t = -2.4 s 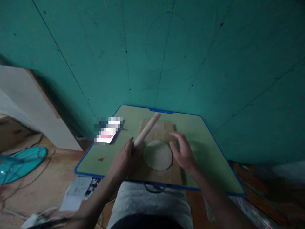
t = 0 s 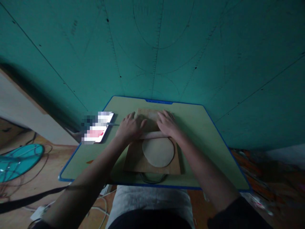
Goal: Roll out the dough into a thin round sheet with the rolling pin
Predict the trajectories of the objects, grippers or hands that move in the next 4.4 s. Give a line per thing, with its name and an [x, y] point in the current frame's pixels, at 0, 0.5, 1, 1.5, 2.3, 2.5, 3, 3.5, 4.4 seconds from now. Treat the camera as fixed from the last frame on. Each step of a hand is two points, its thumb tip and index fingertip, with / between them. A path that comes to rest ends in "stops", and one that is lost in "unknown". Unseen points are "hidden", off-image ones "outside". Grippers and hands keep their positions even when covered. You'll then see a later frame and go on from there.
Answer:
wooden rolling pin: [150, 135] [148, 144] [124, 134] [149, 151] [148, 136] [149, 154] [151, 132] [151, 155] [154, 145]
round sheet of dough: [158, 151] [159, 152] [146, 151] [149, 152] [148, 150] stops
left hand: [145, 121]/[140, 118] [132, 150]/[135, 145] [114, 149]/[115, 145] [133, 156]/[137, 152] [146, 123]/[141, 122] [145, 153]/[140, 138] [149, 122]/[148, 118] [149, 167]/[144, 146] [135, 144]/[140, 134]
right hand: [159, 119]/[157, 114] [176, 159]/[178, 140] [136, 167]/[140, 140] [178, 148]/[176, 137] [155, 127]/[156, 122] [154, 161]/[156, 143] [156, 121]/[159, 114] [158, 171]/[163, 148] [165, 148]/[163, 146]

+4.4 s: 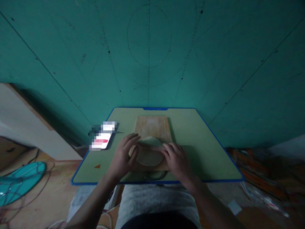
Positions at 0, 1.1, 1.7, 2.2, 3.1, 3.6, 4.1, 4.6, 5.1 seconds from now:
wooden rolling pin: [153, 148] [174, 142] [160, 153] [160, 141] [160, 138] [158, 140] [157, 142] [189, 132] [162, 146]
round sheet of dough: [150, 151] [152, 150] [154, 151] [155, 151] [156, 150] [156, 152] [155, 149] [158, 148] [149, 150]
left hand: [136, 147]/[140, 138] [149, 162]/[146, 142] [151, 148]/[151, 138] [155, 129]/[155, 123] [157, 124]/[153, 119] [155, 128]/[154, 124] [152, 130]/[152, 124] [168, 152]/[169, 139] [135, 141]/[134, 131]
right hand: [164, 150]/[162, 148] [187, 150]/[182, 148] [166, 154]/[165, 153] [165, 132]/[166, 129] [165, 128]/[165, 124] [162, 132]/[165, 125] [159, 144]/[158, 138] [194, 139]/[191, 137] [171, 154]/[168, 147]

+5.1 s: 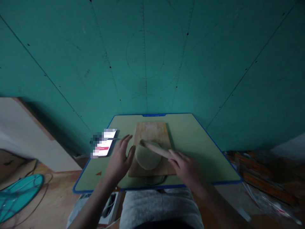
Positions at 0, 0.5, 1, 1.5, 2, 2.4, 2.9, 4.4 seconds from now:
wooden rolling pin: [161, 151] [154, 153] [154, 149] [153, 144] [152, 156] [154, 139] [168, 132] [161, 144]
left hand: [135, 147]/[134, 137] [150, 147]/[148, 136] [150, 139]/[150, 134] [152, 133]/[151, 129] [146, 156]/[145, 145] [151, 128]/[153, 127] [149, 159]/[148, 142] [161, 131]/[159, 124]
right hand: [171, 159]/[167, 152] [155, 153]/[157, 141] [157, 144]/[159, 136] [154, 135]/[157, 127] [151, 163]/[153, 147] [153, 130]/[155, 126] [171, 137]/[171, 137] [161, 139]/[165, 133]

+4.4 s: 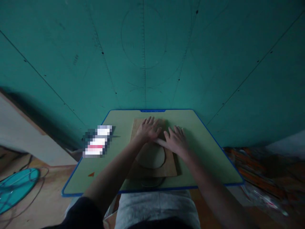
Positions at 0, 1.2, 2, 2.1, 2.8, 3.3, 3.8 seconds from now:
wooden rolling pin: [160, 142] [167, 138] [157, 156] [153, 155] [149, 138] [158, 135] [180, 132]
left hand: [160, 128]/[158, 120] [148, 159]/[145, 148] [140, 158]/[142, 146] [143, 158]/[143, 147] [140, 127]/[139, 127] [136, 142]/[136, 134] [154, 154]/[149, 140]
right hand: [160, 136]/[164, 130] [171, 144]/[170, 140] [161, 159]/[155, 154] [153, 158]/[149, 154] [152, 121]/[151, 124] [165, 139]/[165, 138] [186, 139]/[185, 143]

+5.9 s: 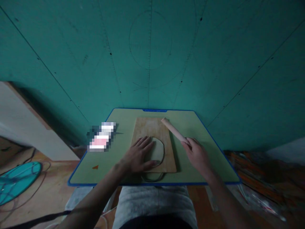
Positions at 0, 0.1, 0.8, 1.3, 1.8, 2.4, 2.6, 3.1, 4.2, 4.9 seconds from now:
wooden rolling pin: [177, 134] [178, 134] [165, 140] [154, 154] [159, 142] [174, 130] [175, 131] [158, 148] [156, 151] [156, 139]
left hand: [155, 163]/[154, 143] [157, 162]/[154, 142] [145, 155]/[137, 143] [151, 154]/[149, 140] [157, 130]/[157, 124] [152, 172]/[154, 147] [155, 166]/[154, 145] [141, 149]/[140, 136] [149, 149]/[146, 137] [149, 128]/[147, 122]
right hand: [183, 141]/[183, 145] [184, 142]/[184, 146] [173, 147]/[172, 145] [154, 156]/[157, 143] [160, 133]/[162, 129] [176, 137]/[176, 141] [177, 138]/[177, 143] [164, 153]/[163, 149] [157, 151]/[159, 141] [160, 127]/[161, 124]

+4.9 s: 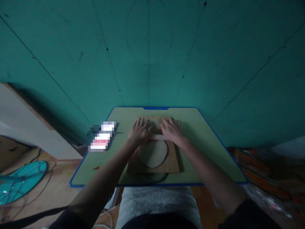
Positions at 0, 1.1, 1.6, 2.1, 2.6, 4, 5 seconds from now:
wooden rolling pin: [157, 137] [154, 142] [171, 135] [175, 146] [182, 149] [159, 162] [160, 164]
round sheet of dough: [153, 153] [152, 143] [153, 143] [158, 159] [157, 159] [156, 159] [158, 156]
wooden cutting board: [154, 143] [151, 135] [153, 136] [157, 148] stops
left hand: [150, 127]/[148, 121] [145, 144]/[146, 141] [145, 139]/[146, 133] [149, 155]/[149, 144] [160, 170]/[160, 153] [153, 164]/[150, 147] [151, 157]/[151, 144]
right hand: [161, 125]/[162, 123] [160, 144]/[158, 140] [173, 138]/[174, 145] [180, 157]/[177, 157] [188, 159]/[184, 162] [161, 162]/[163, 147] [164, 175]/[162, 157]

